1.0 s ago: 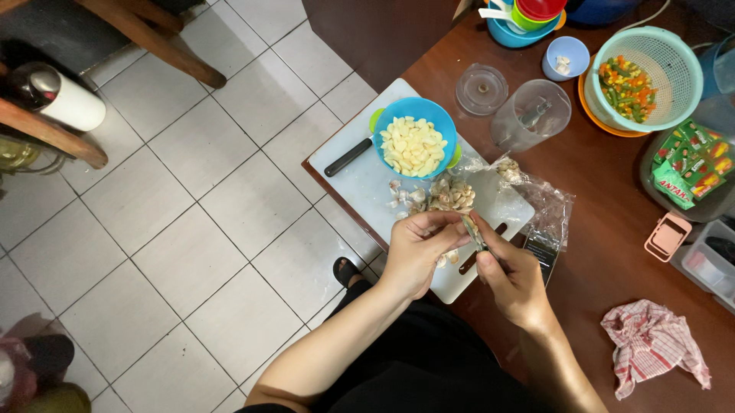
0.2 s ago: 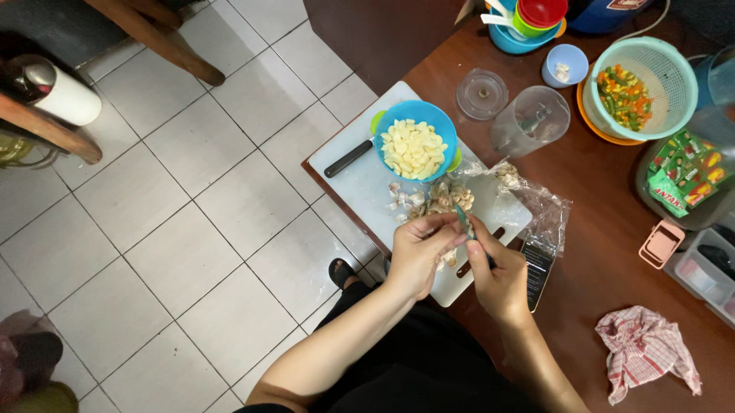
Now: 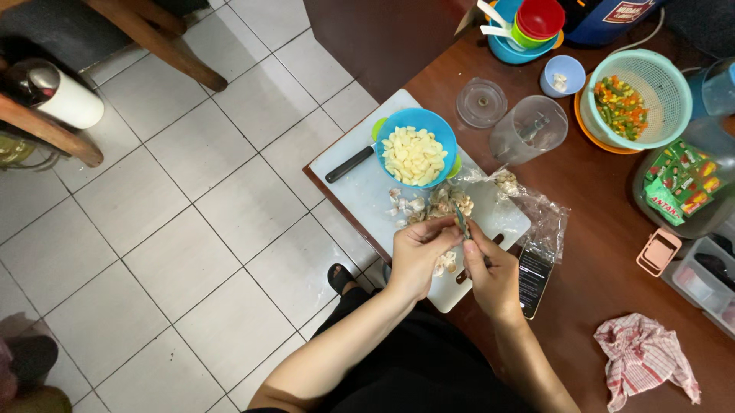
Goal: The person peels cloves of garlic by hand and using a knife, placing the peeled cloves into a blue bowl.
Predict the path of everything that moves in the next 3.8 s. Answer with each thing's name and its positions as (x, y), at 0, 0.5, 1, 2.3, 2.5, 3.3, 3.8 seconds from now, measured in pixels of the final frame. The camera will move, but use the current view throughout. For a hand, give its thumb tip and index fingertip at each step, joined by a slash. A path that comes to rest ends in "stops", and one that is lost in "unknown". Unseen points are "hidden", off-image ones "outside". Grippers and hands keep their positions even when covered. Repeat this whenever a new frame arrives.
left hand: (457, 231)/(459, 218) (454, 235)/(459, 220) (438, 230)/(446, 218) (443, 246)/(442, 218) (432, 245)/(428, 230) (406, 224)/(424, 224) (421, 238)/(450, 241)
right hand: (465, 242)/(466, 216) (471, 246)/(464, 221) (475, 238)/(457, 231) (449, 241)/(460, 257) (450, 249)/(459, 245) (407, 261)/(409, 229) (457, 229)/(452, 206)

